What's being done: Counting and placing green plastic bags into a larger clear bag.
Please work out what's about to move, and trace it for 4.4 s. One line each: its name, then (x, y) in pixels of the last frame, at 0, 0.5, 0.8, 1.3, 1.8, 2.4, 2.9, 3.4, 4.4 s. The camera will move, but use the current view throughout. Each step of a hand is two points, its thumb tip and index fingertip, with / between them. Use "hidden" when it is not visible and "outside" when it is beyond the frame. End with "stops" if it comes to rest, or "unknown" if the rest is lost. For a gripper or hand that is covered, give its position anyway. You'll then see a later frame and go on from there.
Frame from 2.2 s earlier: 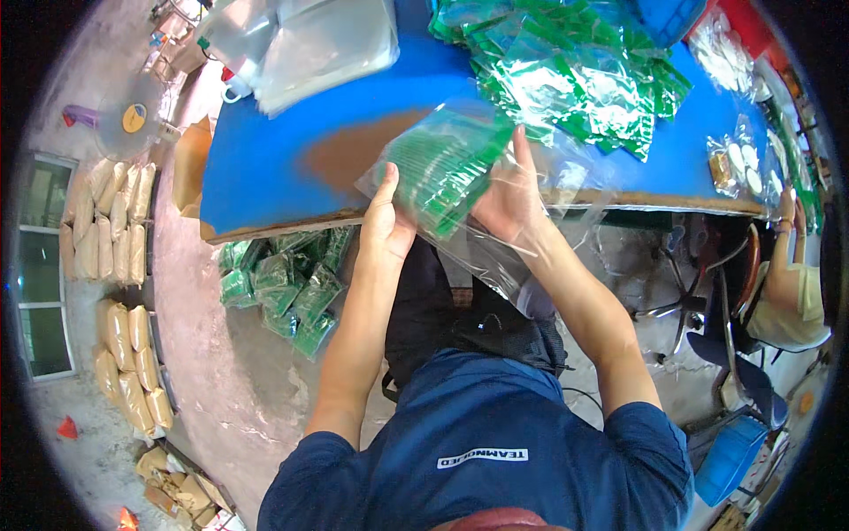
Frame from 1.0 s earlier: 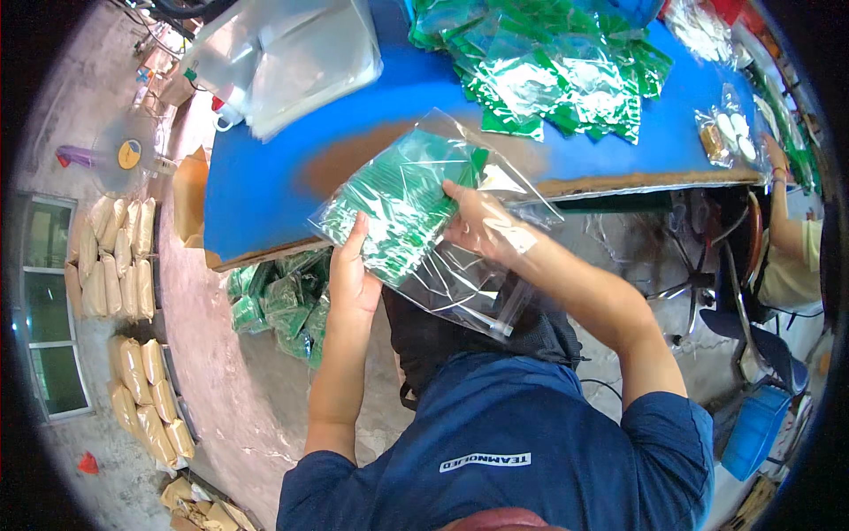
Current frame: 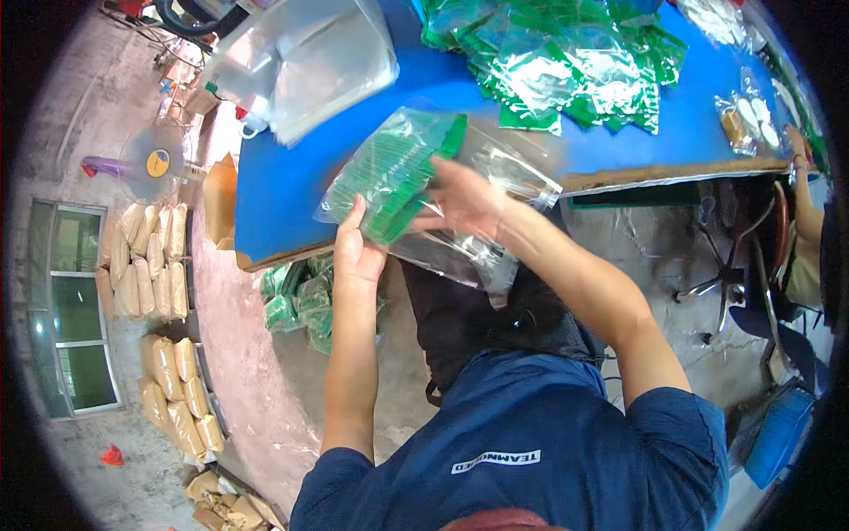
large clear plastic bag with green bags inside: (422, 192) (409, 198) (416, 199) (434, 203) (409, 184) (366, 189) (355, 195) (354, 201) (286, 161)
left hand: (358, 195)/(371, 186) (359, 211)/(367, 199) (342, 183)/(320, 163) (425, 157)/(416, 128) (394, 175)/(359, 149) (301, 154)/(295, 152) (293, 185)/(290, 178) (300, 206)/(301, 198) (197, 167)/(207, 158)
right hand: (437, 156)/(413, 173) (442, 146)/(431, 165) (437, 152)/(423, 165) (507, 271)/(486, 276) (519, 94)/(534, 53) (525, 129)/(525, 80) (413, 129)/(401, 106) (352, 171)/(352, 129) (329, 30)/(338, 34)

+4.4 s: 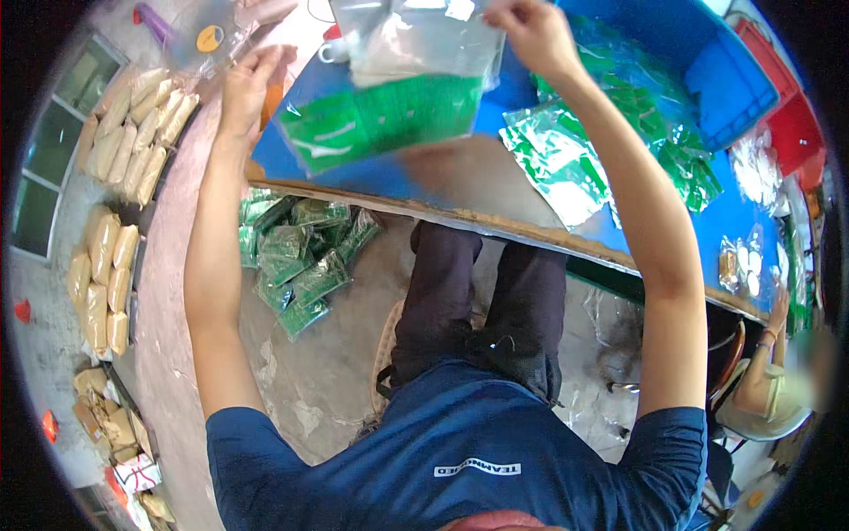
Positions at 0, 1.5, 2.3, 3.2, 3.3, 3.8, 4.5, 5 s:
large clear plastic bag with green bags inside: (385, 100) (376, 140) (365, 147) stops
stack of small green plastic bags: hidden hidden (478, 217) (425, 228) (419, 230) (452, 231) (439, 225) (454, 222)
left hand: (282, 52)/(294, 51) (385, 135)/(386, 105) (484, 239)/(482, 228) (445, 256)/(437, 231) (438, 256)/(432, 232) (450, 250)/(456, 229) (447, 248)/(445, 228) (454, 239)/(466, 227)
right hand: (490, 19)/(491, 27) (595, 183)/(613, 157) (530, 228)/(533, 198) (516, 222)/(500, 194) (520, 235)/(506, 205) (502, 261)/(476, 232) (565, 218)/(562, 208) (500, 244)/(498, 242)

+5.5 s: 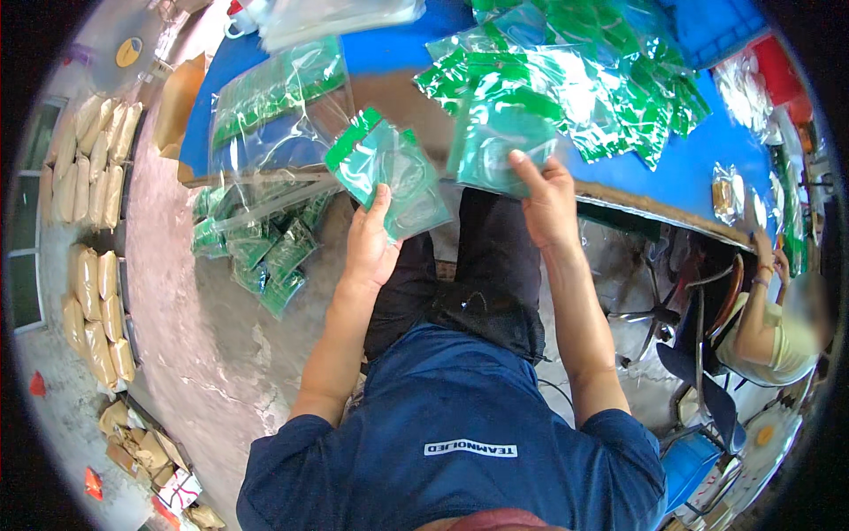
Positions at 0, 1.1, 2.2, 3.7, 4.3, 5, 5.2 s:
stack of small green plastic bags: (387, 175) (378, 179) (385, 194) (421, 187) (389, 188) (409, 168) (421, 173)
left hand: (387, 186)/(401, 176) (392, 209)/(380, 180) (386, 224)/(390, 196) (421, 228)/(419, 196) (393, 227)/(395, 194) (406, 216)/(409, 190) (422, 212)/(426, 187)
right hand: (510, 157)/(504, 150) (435, 157)/(446, 130) (463, 220)/(448, 209) (543, 183)/(538, 166) (444, 139)/(459, 143) (481, 135)/(482, 142) (482, 74)/(484, 87)

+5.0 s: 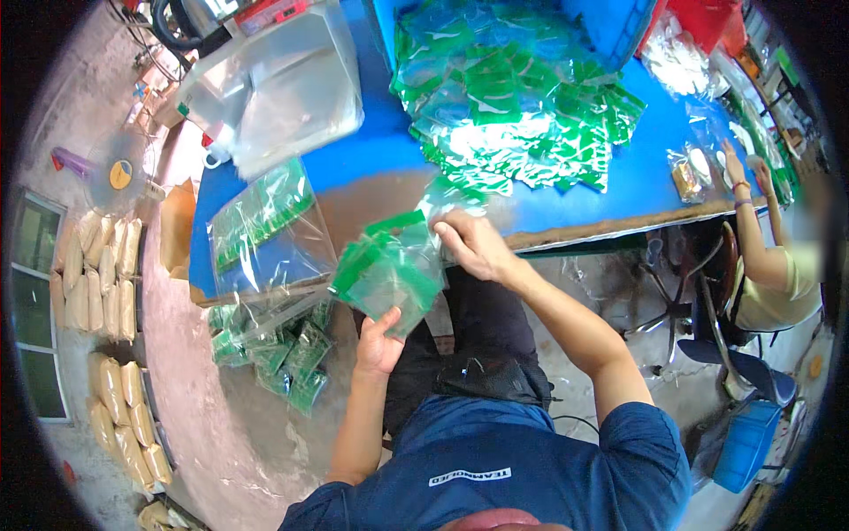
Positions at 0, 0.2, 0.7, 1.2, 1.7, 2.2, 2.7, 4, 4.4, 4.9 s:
stack of small green plastic bags: (389, 269) (400, 270) (392, 284) (390, 276) (387, 274) (382, 280) (381, 289) (381, 282) (384, 285) (395, 289)
left hand: (395, 311)/(395, 287) (408, 305)/(408, 281) (389, 320)/(406, 280) (396, 311)/(393, 281) (393, 309)/(390, 282) (385, 319)/(384, 289) (382, 326)/(383, 294) (387, 315)/(386, 288) (382, 324)/(388, 291) (391, 322)/(397, 291)
right hand: (437, 227)/(442, 231) (424, 173)/(431, 181) (453, 260)/(456, 233) (427, 185)/(434, 181) (442, 188)/(451, 174) (443, 250)/(433, 246) (417, 239)/(436, 236) (411, 230)/(412, 229) (435, 234)/(434, 205) (445, 205)/(447, 167)

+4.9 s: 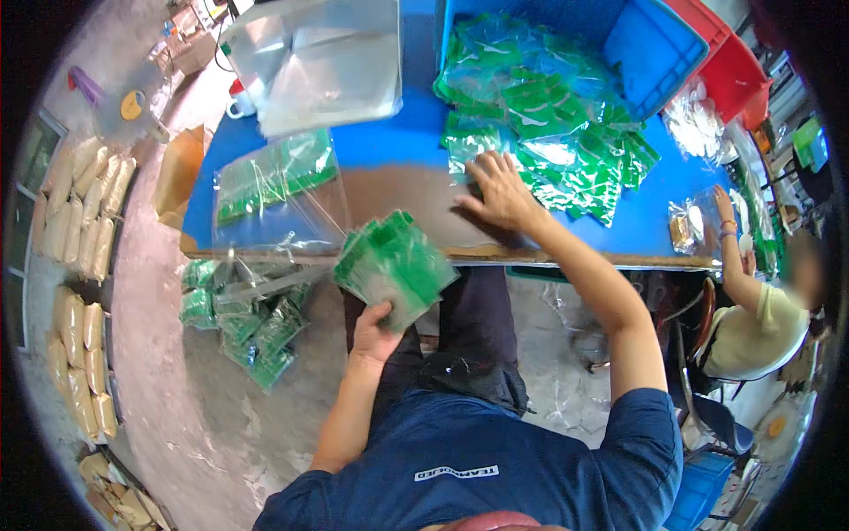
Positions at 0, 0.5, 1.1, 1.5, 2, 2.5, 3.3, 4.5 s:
stack of small green plastic bags: (394, 269) (404, 266) (400, 261) (383, 264) (367, 275) (381, 264) (367, 273) (382, 244)
left hand: (386, 302)/(394, 272) (394, 308)/(400, 274) (394, 304)/(399, 271) (384, 301)/(390, 267) (354, 324)/(367, 283) (367, 307)/(380, 277) (343, 312)/(367, 282) (355, 285)/(370, 260)
right hand: (461, 198)/(471, 161) (468, 158)/(478, 135) (468, 179)/(484, 154) (428, 231)/(426, 219) (434, 246)/(428, 244) (436, 235)/(431, 208) (443, 249)/(443, 219) (525, 160)/(530, 135)

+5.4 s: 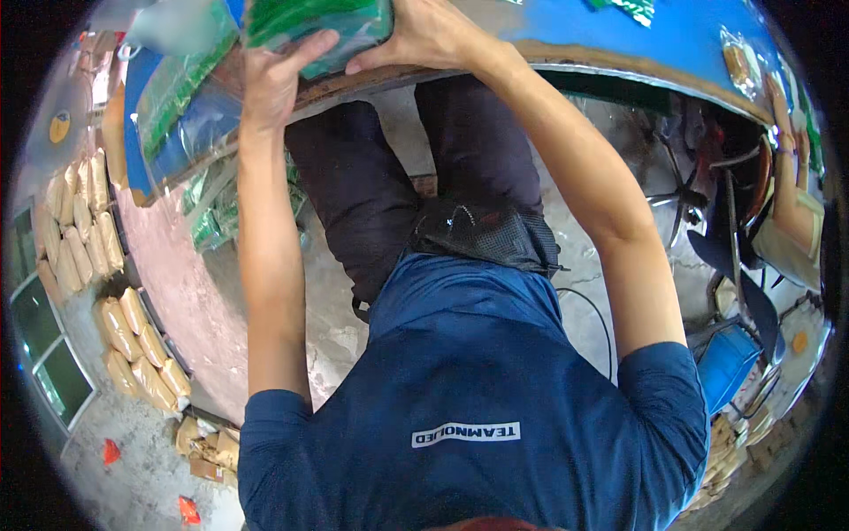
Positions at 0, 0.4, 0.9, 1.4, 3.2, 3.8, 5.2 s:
large clear plastic bag with green bags inside: (192, 93) (192, 93) (192, 93) (192, 93) (210, 90) (222, 88) (287, 59)
stack of small green plastic bags: (321, 27) (339, 53) (347, 11) (360, 96) outside (323, 60) (271, 100)
left hand: (327, 35)/outside (348, 49)/(328, 14) (376, 61)/(337, 4) (346, 151)/(333, 74) (239, 123)/(229, 108) (236, 83)/(231, 79) (185, 100)/(203, 67)
right hand: (350, 47)/outside (354, 64)/outside (385, 63)/outside (394, 63)/(353, 145) outside (320, 39)/(322, 44) (269, 66)/(311, 22)

